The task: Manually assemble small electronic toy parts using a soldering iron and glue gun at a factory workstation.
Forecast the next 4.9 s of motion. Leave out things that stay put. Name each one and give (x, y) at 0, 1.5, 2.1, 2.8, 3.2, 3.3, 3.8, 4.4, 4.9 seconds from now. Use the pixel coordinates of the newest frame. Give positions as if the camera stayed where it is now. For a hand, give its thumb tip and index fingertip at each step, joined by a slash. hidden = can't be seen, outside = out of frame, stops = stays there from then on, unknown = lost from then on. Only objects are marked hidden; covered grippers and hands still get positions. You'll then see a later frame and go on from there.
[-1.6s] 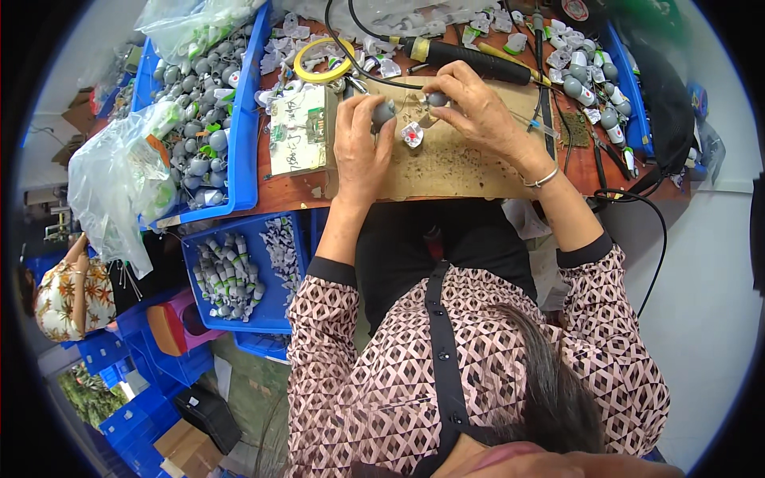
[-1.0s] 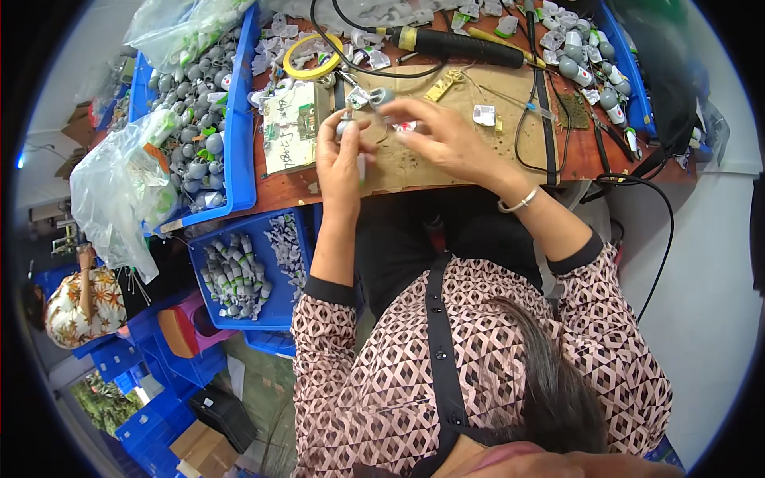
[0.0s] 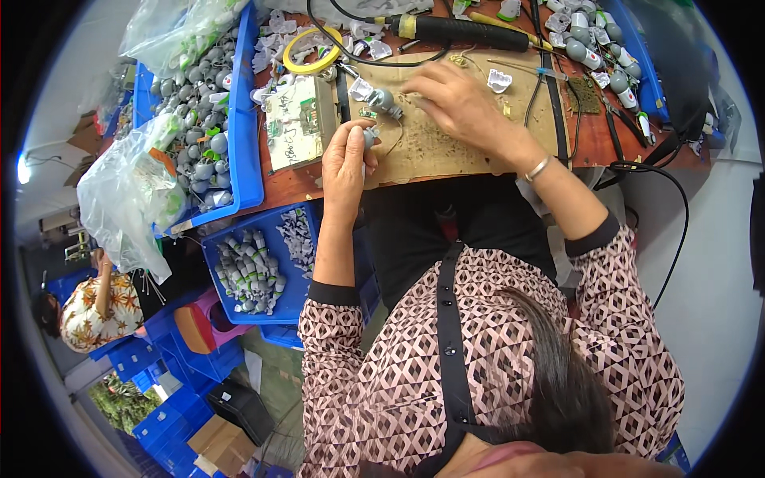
gray two-ball toy figure with wires: (380, 103) (406, 106) (415, 107) stops
left hand: (354, 130)/(373, 126) (421, 161)/(416, 143) (423, 164)/(422, 146) (434, 159)/(435, 144) (432, 155)/(433, 140) (432, 155)/(434, 140) (437, 154)/(437, 147) (442, 155)/(439, 147) (436, 149)/(438, 143)
right hand: (415, 106)/(404, 79) (441, 138)/(431, 126) (448, 136)/(447, 130) (449, 135)/(454, 130) (458, 146)/(458, 136) (457, 149)/(456, 138) (454, 147)/(456, 139) (457, 148)/(456, 140) (471, 111)/(475, 98)

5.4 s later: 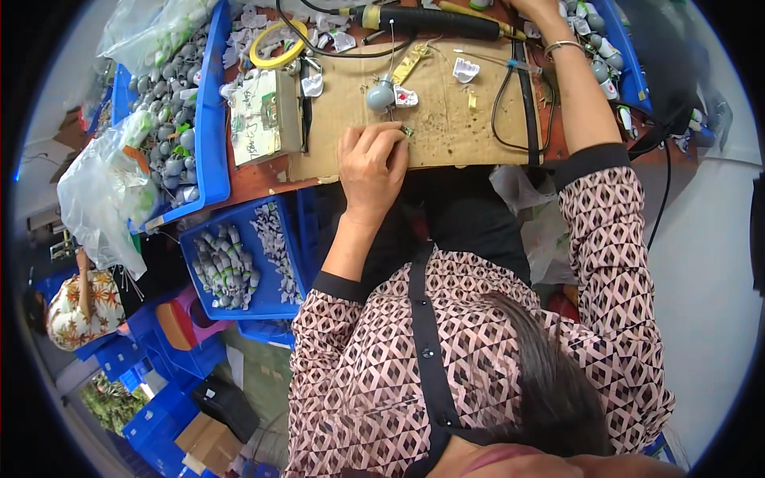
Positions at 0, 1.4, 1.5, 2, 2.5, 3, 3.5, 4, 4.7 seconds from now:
gray two-ball toy figure with wires: (380, 98) (393, 94) stops
gray and black soldering iron: hidden (583, 3) (582, 3) (553, 46) (573, 16) (471, 114) (460, 105) (423, 102) (460, 121)
clear needle applicator with blue hub: (512, 63) (503, 86) (488, 96) (424, 147) (433, 140) (433, 140) (441, 117) (448, 94) hidden
right hand: outside outside (591, 0)/outside (522, 82)/(518, 73) (572, 55)/(558, 39) (448, 171)/(460, 152) (447, 151)/(450, 145) (436, 136)/(427, 135) (455, 177)/(463, 144)

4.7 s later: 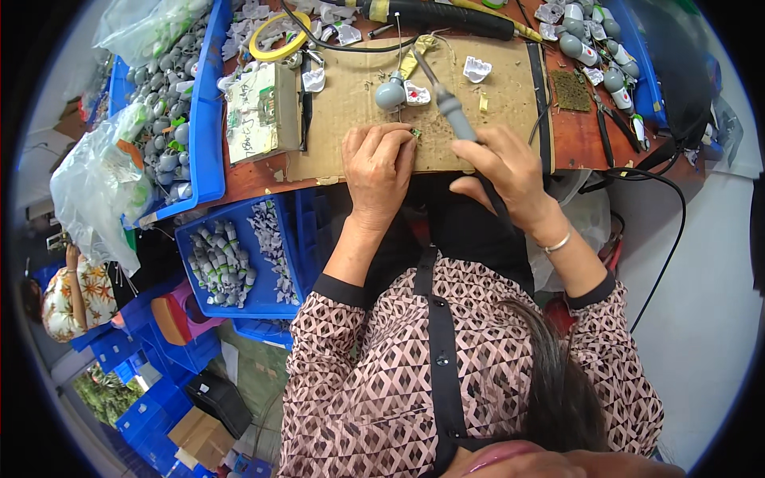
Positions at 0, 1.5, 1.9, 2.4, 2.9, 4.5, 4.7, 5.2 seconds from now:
gray and black soldering iron: (459, 123) (475, 183) (474, 180) (477, 179) (481, 176) (546, 35) outside outside
right hand: (454, 182)/(463, 147) (492, 212)/(480, 194) (494, 210)/(479, 194) (497, 208)/(481, 194) (503, 205)/(486, 190) (549, 65)/(546, 41) outside outside

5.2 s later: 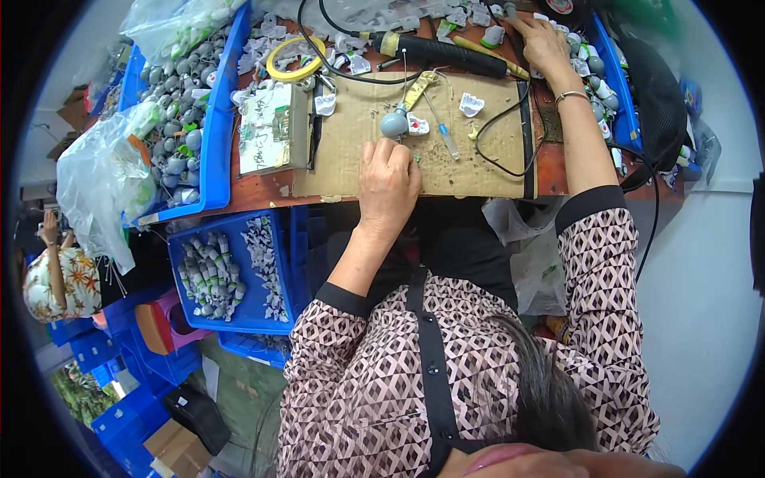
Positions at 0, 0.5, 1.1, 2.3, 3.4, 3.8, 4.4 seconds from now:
gray two-ball toy figure with wires: (393, 124) (393, 125) (387, 125) (375, 141) (359, 148) (369, 140) (366, 142)
left hand: (408, 162)/(405, 162) (406, 162)/(403, 163) (404, 162)/(404, 161) (356, 172)/(348, 166) (354, 159)/(345, 135) (371, 152)/(363, 130) (371, 153)/(361, 131)
right hand: (532, 37)/(513, 18) (422, 57)/(428, 52) (357, 68)/(360, 65) (303, 107)/(313, 112) (373, 111)/(389, 104) (404, 146)/(419, 142) (298, 105)/(309, 96)

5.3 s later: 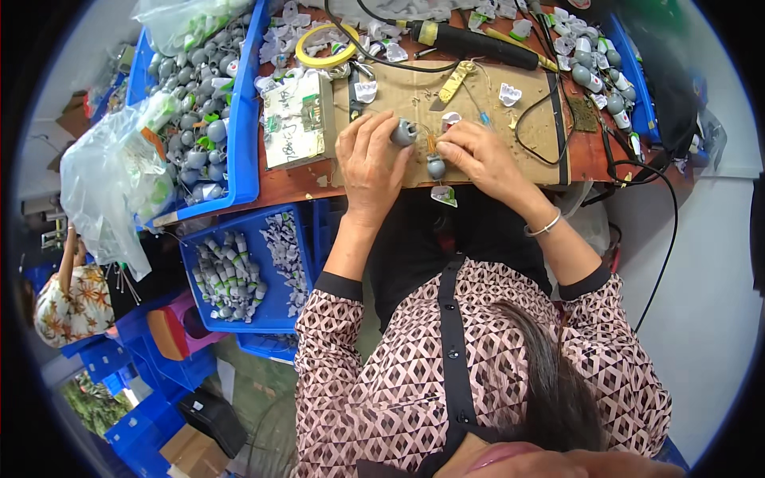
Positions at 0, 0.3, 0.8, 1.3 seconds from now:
gray two-ball toy figure with wires: (404, 134) (409, 132) (546, 100) (536, 99)
white toy shell with red mark: (451, 119) (451, 119) (451, 124) (423, 139)
left hand: (406, 149)/(396, 120) (411, 147)/(400, 117) (434, 142)/(448, 113) (413, 153)/(417, 135)
right hand: (441, 148)/(444, 147) (437, 144)/(433, 152) (584, 105)/(575, 117) (575, 108)/(566, 123)

